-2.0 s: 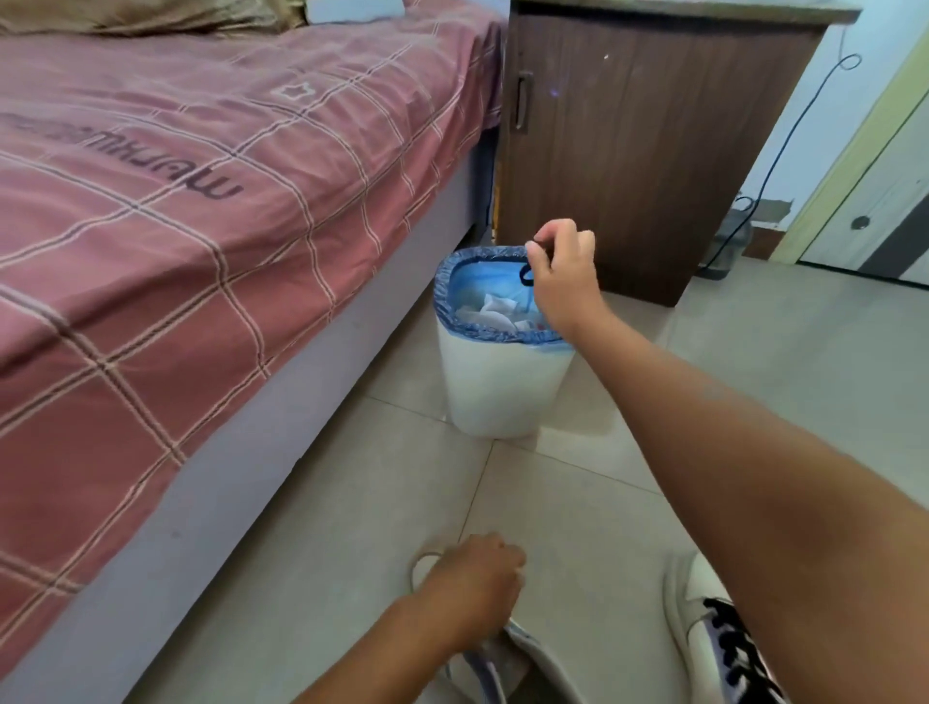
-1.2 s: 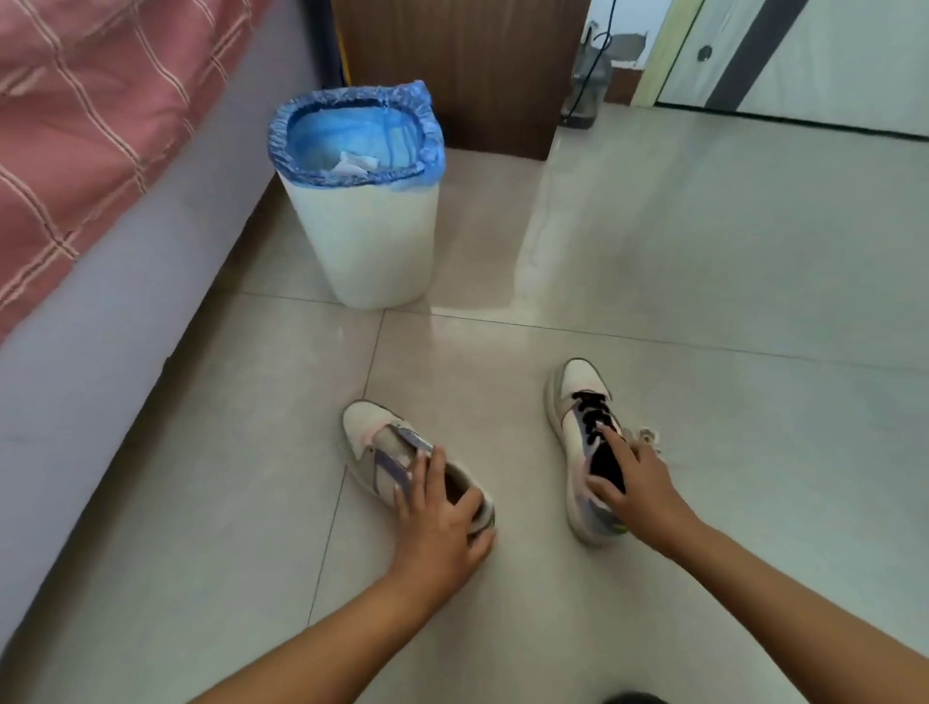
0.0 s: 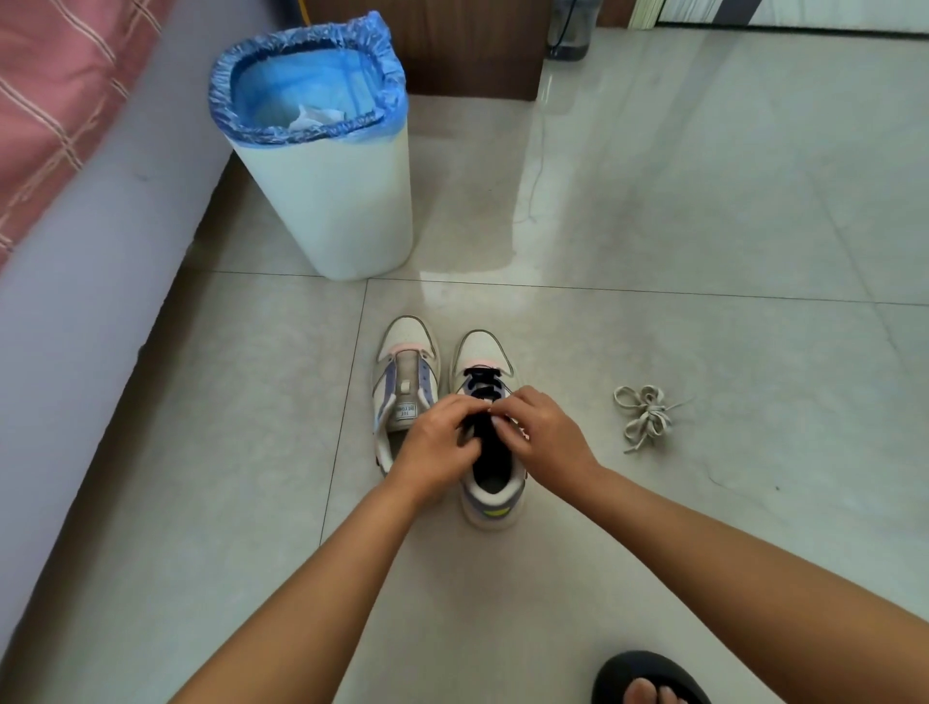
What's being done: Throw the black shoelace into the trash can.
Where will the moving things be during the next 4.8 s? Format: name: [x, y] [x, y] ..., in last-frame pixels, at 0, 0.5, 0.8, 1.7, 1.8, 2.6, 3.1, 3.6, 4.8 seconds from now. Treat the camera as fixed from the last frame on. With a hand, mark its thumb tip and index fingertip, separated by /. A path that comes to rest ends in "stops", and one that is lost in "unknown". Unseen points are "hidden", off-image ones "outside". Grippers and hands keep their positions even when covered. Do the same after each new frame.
white and purple sneaker with black lace: [486, 428] [496, 435] [513, 447] [522, 430] [520, 427] [549, 417] [556, 413] [559, 413] [582, 407]
black shoelace: [485, 398] [498, 410] [519, 417] [532, 398] [533, 394] [581, 377] [587, 372] [581, 380] [563, 348]
left hand: [472, 437]/[487, 401] [493, 428]/[493, 414] [499, 396]/[502, 419] [525, 429]/[517, 404] [531, 426]/[521, 403] [556, 404]/[537, 387] [583, 392]/[563, 381] [570, 392]/[568, 389] [361, 176]/[361, 181]
right hand: [497, 413]/[491, 411] [520, 438]/[508, 416] [516, 448]/[521, 422] [538, 409]/[531, 405] [543, 404]/[538, 404] [625, 317]/[634, 339] [615, 314]/[631, 338] [617, 378]/[623, 359] [631, 423]/[604, 387]

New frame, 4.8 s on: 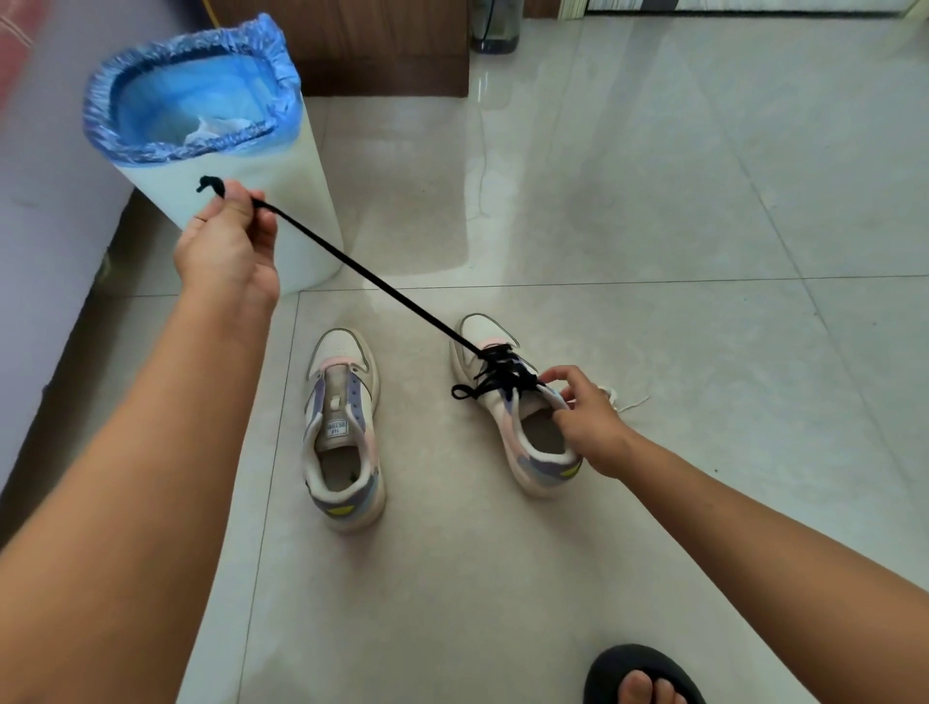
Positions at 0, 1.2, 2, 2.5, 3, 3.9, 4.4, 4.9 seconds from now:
white and purple sneaker without lace: [341, 428] [341, 428] [341, 428] [341, 428] [341, 428] [341, 428] [321, 411] [299, 416]
white and purple sneaker with black lace: [515, 406] [511, 414] [501, 431] [505, 437] [499, 440] [497, 428] stops
black shoelace: [472, 353] [488, 374] [479, 394] [490, 405] [487, 404] [497, 394] stops
left hand: [246, 187]/[246, 192] [511, 417]/[506, 392] [501, 407]/[503, 415] [482, 388]/[493, 400] [519, 444]/[510, 432] [349, 322]/[356, 358] [342, 472]/[349, 447] [485, 427]/[457, 394]
right hand: [565, 418]/[535, 384] [531, 403]/[516, 392] [520, 409]/[517, 419] [520, 419]/[515, 426] [510, 377]/[508, 414] [724, 315]/[714, 352] [512, 448]/[536, 427] [515, 430]/[529, 408]

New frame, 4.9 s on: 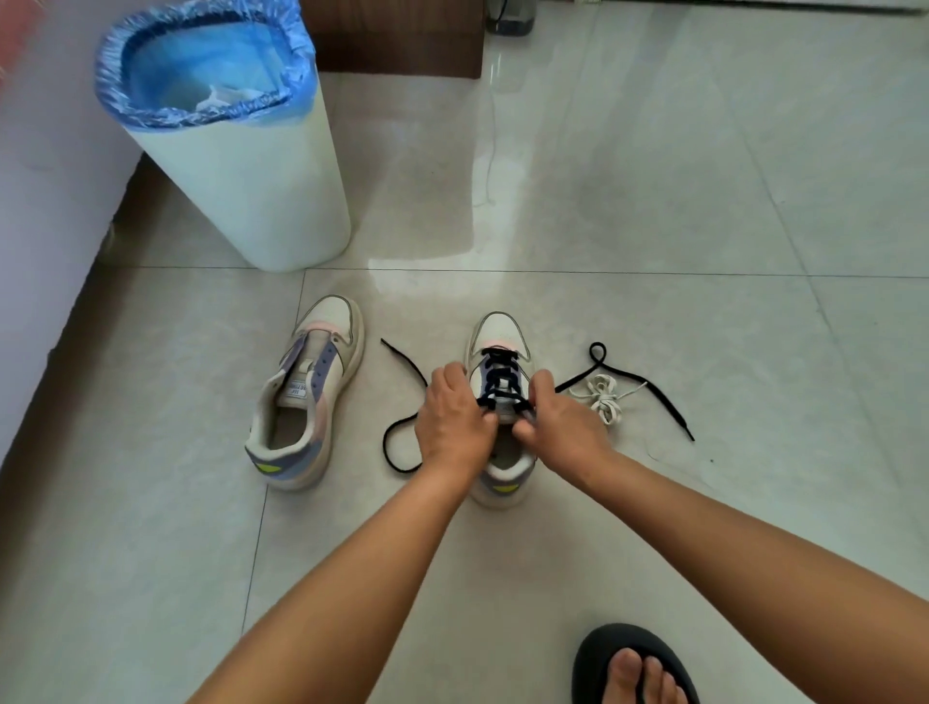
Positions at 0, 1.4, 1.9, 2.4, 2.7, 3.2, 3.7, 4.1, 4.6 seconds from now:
white and purple sneaker with black lace: [501, 408] [513, 428] [508, 421] [507, 417] [503, 417] [492, 417] [494, 417] [489, 406] [497, 403]
black shoelace: [501, 383] [506, 406] [502, 392] [505, 394] [500, 392] [483, 387] [504, 377] [506, 393] [511, 395]
left hand: [490, 409]/[463, 377] [507, 428]/[497, 441] [487, 395]/[472, 396] [489, 406]/[476, 421] [462, 397]/[450, 390] [472, 424]/[459, 422] [473, 431]/[462, 437] [472, 456]/[479, 448] [463, 450]/[455, 446]
right hand: [519, 413]/[534, 393] [523, 421]/[534, 412] [522, 422]/[522, 404] [500, 431]/[518, 429] [486, 444]/[513, 450] [493, 402]/[503, 391] [563, 273]/[558, 292] [490, 448]/[512, 438] [526, 432]/[545, 443]

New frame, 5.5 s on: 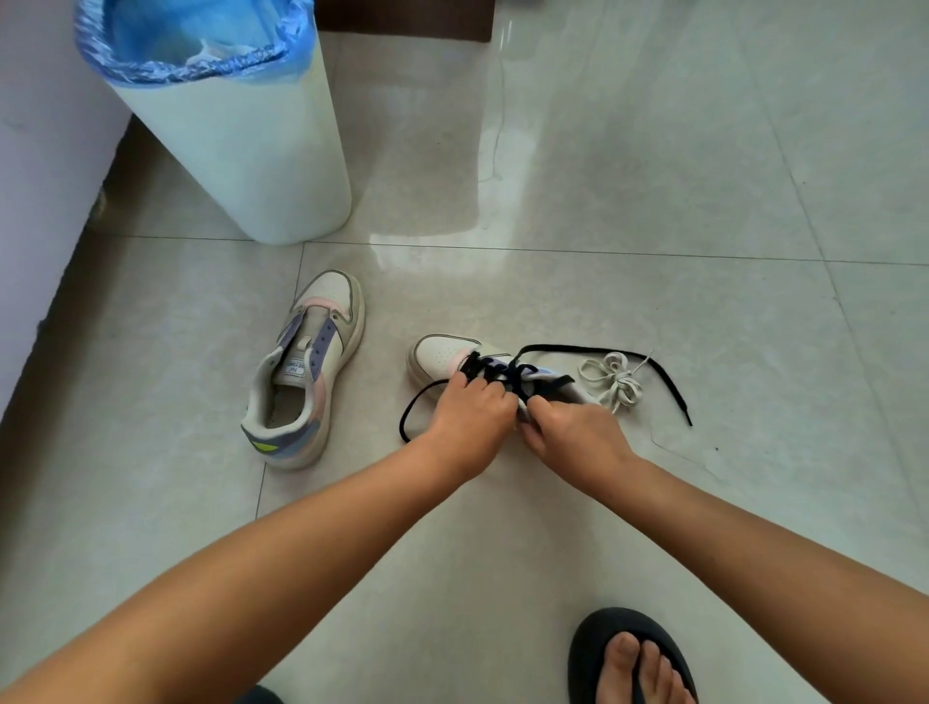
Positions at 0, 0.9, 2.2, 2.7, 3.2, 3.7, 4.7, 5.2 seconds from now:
white and purple sneaker with black lace: [504, 385] [504, 403] [495, 367] [486, 365] [482, 365] [486, 363] [475, 398] [479, 396]
black shoelace: [508, 375] [508, 374] [514, 353] [501, 348] [497, 345] [500, 347] [470, 369] [470, 364]
left hand: [487, 444]/[491, 427] [487, 414]/[473, 396] [501, 403]/[471, 414] [490, 405]/[465, 415] [494, 401]/[464, 418] [486, 430]/[466, 424] [461, 415]/[438, 398] [468, 376]/[457, 401]
right hand: [527, 429]/[548, 429] [521, 395]/[535, 405] [564, 415]/[550, 411] [503, 381]/[510, 379] [500, 373]/[504, 369] [639, 427]/[627, 414] [505, 380]/[512, 358] [498, 388]/[499, 358]

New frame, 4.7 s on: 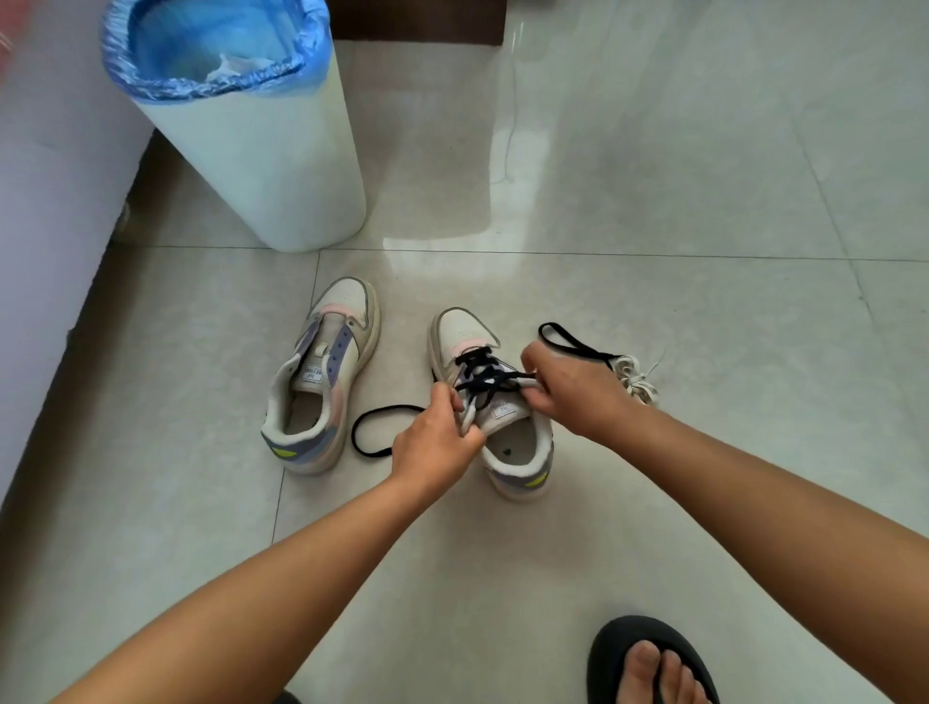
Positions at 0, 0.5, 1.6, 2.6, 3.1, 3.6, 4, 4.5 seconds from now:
white and purple sneaker with black lace: [492, 404] [496, 402] [520, 390] [509, 392] [510, 389] [516, 387] stops
black shoelace: [486, 375] [486, 369] [503, 394] [515, 363] [505, 370] [492, 389] [495, 383] [502, 381]
left hand: [478, 420]/[455, 403] [484, 381]/[473, 407] [470, 406]/[474, 413] [480, 414]/[489, 405] [489, 445]/[499, 431] [450, 440]/[442, 429] [484, 467]/[483, 447] [480, 444]/[482, 437]
right hand: [521, 385]/[529, 364] [515, 394]/[515, 363] [543, 417]/[560, 399] [533, 416]/[551, 405] [534, 417]/[553, 408] [533, 388]/[552, 390] stops

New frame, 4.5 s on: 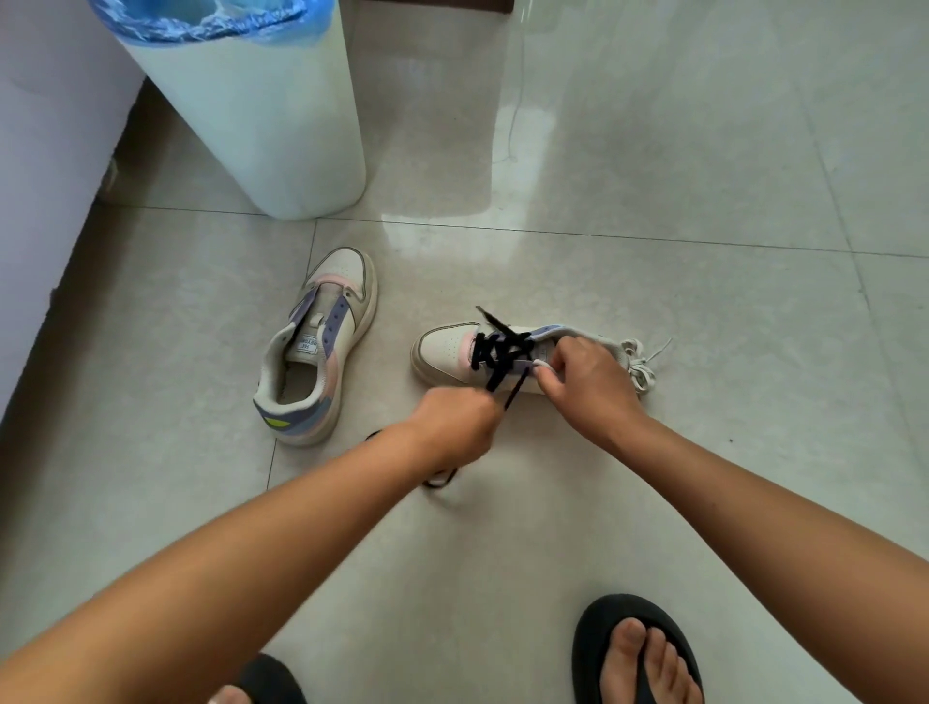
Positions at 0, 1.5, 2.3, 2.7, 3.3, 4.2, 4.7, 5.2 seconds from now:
white and purple sneaker with black lace: [518, 361] [490, 393] [487, 380] [486, 369] [495, 376] [497, 369] stops
black shoelace: [499, 357] [490, 359] [506, 348] [502, 341] [517, 365] [523, 360] [519, 360] [509, 364]
left hand: [474, 419]/[477, 413] [461, 403]/[454, 387] [437, 369]/[450, 351] [441, 345]/[452, 331] [469, 391]/[459, 374] [476, 374]/[462, 369] [478, 373]/[461, 369] [474, 388]/[461, 379]
right hand: [536, 361]/[554, 369] [516, 380]/[517, 388] [518, 370]/[525, 386] [521, 376]/[529, 369] [570, 427]/[548, 420] [514, 408]/[515, 404] [501, 367]/[502, 365] [496, 361]/[505, 356]

